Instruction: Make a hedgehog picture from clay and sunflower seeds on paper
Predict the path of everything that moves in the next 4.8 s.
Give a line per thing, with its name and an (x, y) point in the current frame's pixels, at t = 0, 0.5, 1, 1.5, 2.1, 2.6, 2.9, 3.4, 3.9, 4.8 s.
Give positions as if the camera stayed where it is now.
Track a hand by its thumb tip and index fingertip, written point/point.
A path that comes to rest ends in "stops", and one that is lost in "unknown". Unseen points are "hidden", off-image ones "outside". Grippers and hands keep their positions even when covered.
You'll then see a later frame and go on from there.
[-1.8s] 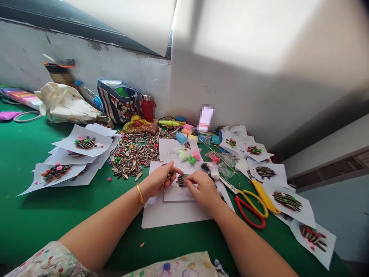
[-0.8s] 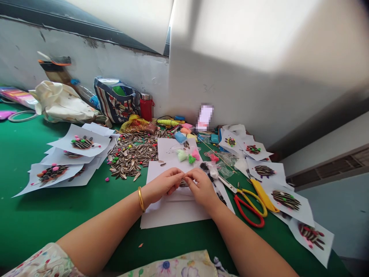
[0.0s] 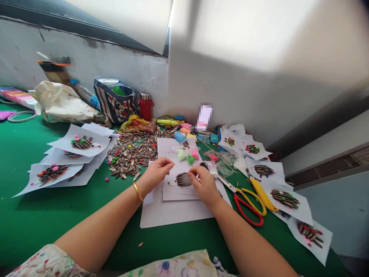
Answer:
handful of sunflower seeds: hidden hidden hidden hidden (167, 176) (170, 176) (169, 177) (166, 174) (167, 183) (169, 183)
left hand: (174, 164)/(173, 167) (171, 168)/(175, 166) (173, 172)/(178, 170) (176, 168)/(177, 167) (166, 161)/(175, 161) (167, 160)/(179, 163) (167, 159)/(181, 163) (163, 157)/(176, 159) (171, 162)/(185, 167) (172, 162)/(185, 167)
right hand: (190, 173)/(189, 175) (189, 174)/(186, 176) (187, 174)/(186, 176) (187, 174)/(185, 177) (185, 174)/(181, 168) (184, 176)/(179, 174) (182, 178)/(178, 177) (169, 196)/(163, 195) (176, 183)/(173, 183) (183, 180)/(179, 182)

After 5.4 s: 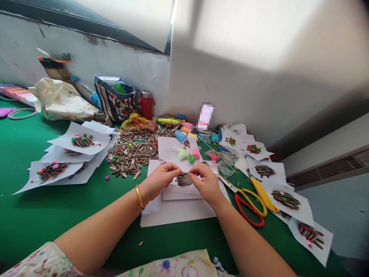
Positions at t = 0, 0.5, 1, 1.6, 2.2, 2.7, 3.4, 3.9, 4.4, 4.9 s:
left hand: (184, 170)/(180, 174) (179, 169)/(178, 172) (180, 169)/(178, 172) (179, 167)/(177, 169) (165, 157)/(177, 161) (171, 158)/(184, 165) (178, 166)/(176, 167) stops
right hand: (190, 174)/(190, 176) (188, 176)/(187, 177) (187, 175)/(185, 178) (187, 176)/(185, 178) (184, 177)/(182, 176) (186, 176)/(182, 177) (188, 178)/(188, 180) (186, 177)/(188, 180) (186, 177)/(188, 180) (186, 178)/(184, 179)

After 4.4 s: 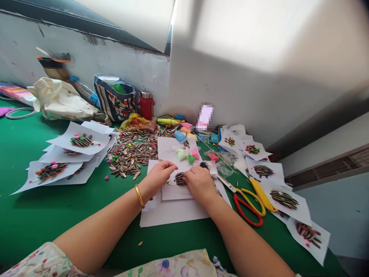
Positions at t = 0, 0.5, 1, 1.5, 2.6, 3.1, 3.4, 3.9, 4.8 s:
handful of sunflower seeds: hidden hidden hidden hidden (172, 184) (172, 185) (172, 185) (170, 185) (162, 179)
left hand: (178, 167)/(177, 170) (178, 167)/(177, 169) (178, 167)/(176, 170) (178, 168)/(177, 170) (169, 160)/(185, 167) (171, 160)/(186, 168) (172, 160)/(187, 168) (179, 169)/(186, 169) (171, 164)/(174, 164)
right hand: (185, 177)/(188, 180) (186, 178)/(184, 179) (184, 177)/(182, 179) (184, 177)/(181, 179) (182, 178)/(177, 177) (185, 176)/(182, 177) (183, 178)/(177, 174) (188, 178)/(183, 177) (189, 178)/(186, 180)

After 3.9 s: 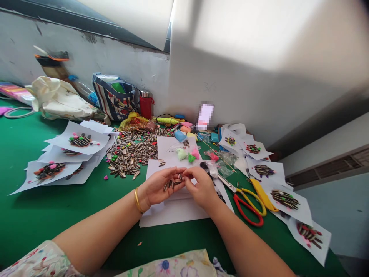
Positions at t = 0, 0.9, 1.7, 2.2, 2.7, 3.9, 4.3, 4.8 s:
handful of sunflower seeds: (170, 185) (162, 179) (165, 177) (166, 176) (169, 182) (167, 184) (160, 177) hidden
left hand: (179, 169)/(186, 169) (171, 163)/(173, 164) (171, 164)/(174, 164) (166, 159)/(173, 161) (169, 159)/(183, 164) (180, 171)/(185, 166) (170, 163)/(172, 161) (187, 172)/(181, 180)
right hand: (187, 178)/(182, 177) (189, 178)/(186, 180) (185, 179)/(183, 182) (187, 175)/(184, 176) (179, 181)/(175, 180) (183, 179)/(178, 175) (190, 175)/(188, 177) (186, 179)/(184, 179)

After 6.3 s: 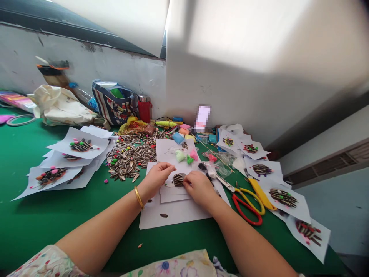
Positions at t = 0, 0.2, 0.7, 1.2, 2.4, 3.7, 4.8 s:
handful of sunflower seeds: hidden hidden (163, 180) (170, 183) hidden hidden hidden
left hand: (177, 167)/(175, 171) (176, 167)/(176, 170) (164, 160)/(169, 162) (165, 159)/(179, 164) (171, 171)/(176, 170) (173, 174)/(179, 172) (172, 175)/(178, 174)
right hand: (185, 182)/(185, 185) (185, 181)/(185, 186) (185, 180)/(184, 182) (174, 187)/(170, 184) (186, 172)/(185, 175) (185, 171)/(183, 174) (184, 171)/(181, 173)

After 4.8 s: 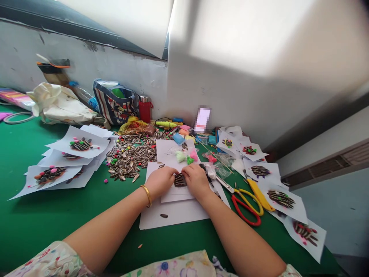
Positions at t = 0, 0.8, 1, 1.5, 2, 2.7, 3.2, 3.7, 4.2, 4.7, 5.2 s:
striped sunflower seed: hidden (171, 171) (172, 172) (187, 169) (185, 175) (183, 174) (183, 174) hidden hidden hidden hidden
left hand: (172, 175)/(178, 174) (161, 157)/(173, 158) (161, 158)/(177, 160) (161, 156)/(175, 159) (158, 156)/(168, 158) (158, 157)/(168, 159) (160, 157)/(168, 159) (150, 150)/(153, 146) (139, 151)/(139, 150) (130, 154)/(129, 154) (137, 161)/(138, 160)
right hand: (185, 172)/(182, 174) (184, 175)/(179, 172) (176, 181)/(173, 175) (189, 172)/(185, 169) (188, 175)/(186, 176) (187, 175)/(183, 176) (186, 174)/(182, 176) (189, 173)/(184, 172) stops

